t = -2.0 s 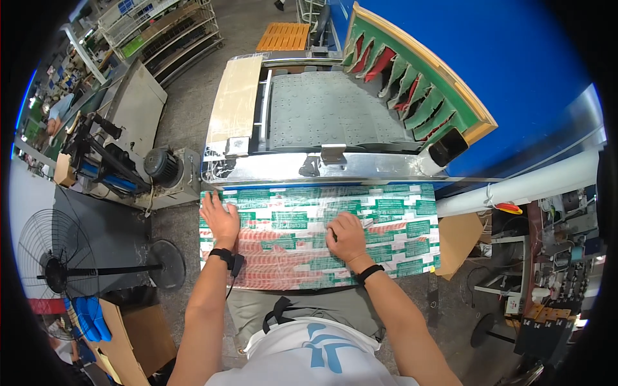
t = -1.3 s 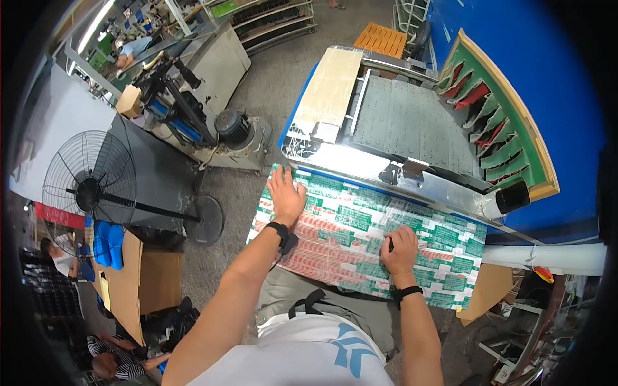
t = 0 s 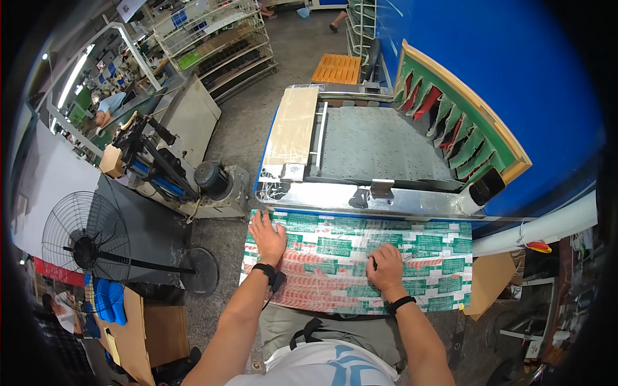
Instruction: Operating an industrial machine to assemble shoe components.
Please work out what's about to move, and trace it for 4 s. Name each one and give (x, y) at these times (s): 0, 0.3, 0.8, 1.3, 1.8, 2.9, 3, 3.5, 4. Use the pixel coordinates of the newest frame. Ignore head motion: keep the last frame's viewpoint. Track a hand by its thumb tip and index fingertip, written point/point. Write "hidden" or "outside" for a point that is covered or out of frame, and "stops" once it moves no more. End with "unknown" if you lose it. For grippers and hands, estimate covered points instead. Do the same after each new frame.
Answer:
left hand: (278, 225)/(265, 211) (278, 226)/(265, 212) (287, 220)/(273, 206) (291, 232)/(279, 214) (290, 237)/(277, 218) unknown
right hand: (372, 259)/(373, 258) (372, 259)/(373, 258) (381, 249)/(381, 247) (386, 239)/(389, 239) (401, 226)/(399, 227) stops

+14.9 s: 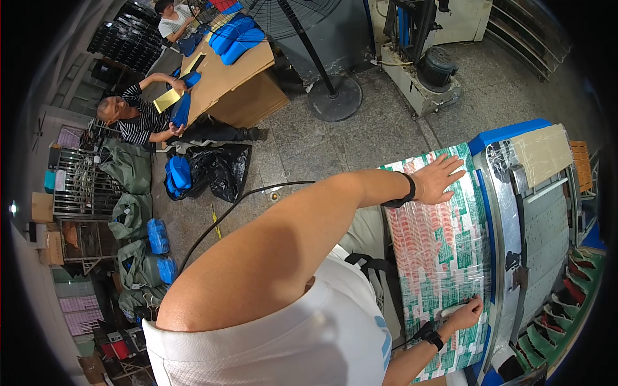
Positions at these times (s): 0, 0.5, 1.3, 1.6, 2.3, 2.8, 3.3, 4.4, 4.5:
right hand: (480, 299)/(476, 295) (481, 299)/(478, 295) (481, 299)/(477, 296) (480, 299)/(477, 296) (480, 299)/(476, 296) (480, 299)/(477, 296) (480, 299)/(476, 296) (501, 305)/(502, 303) (509, 304)/(510, 303)

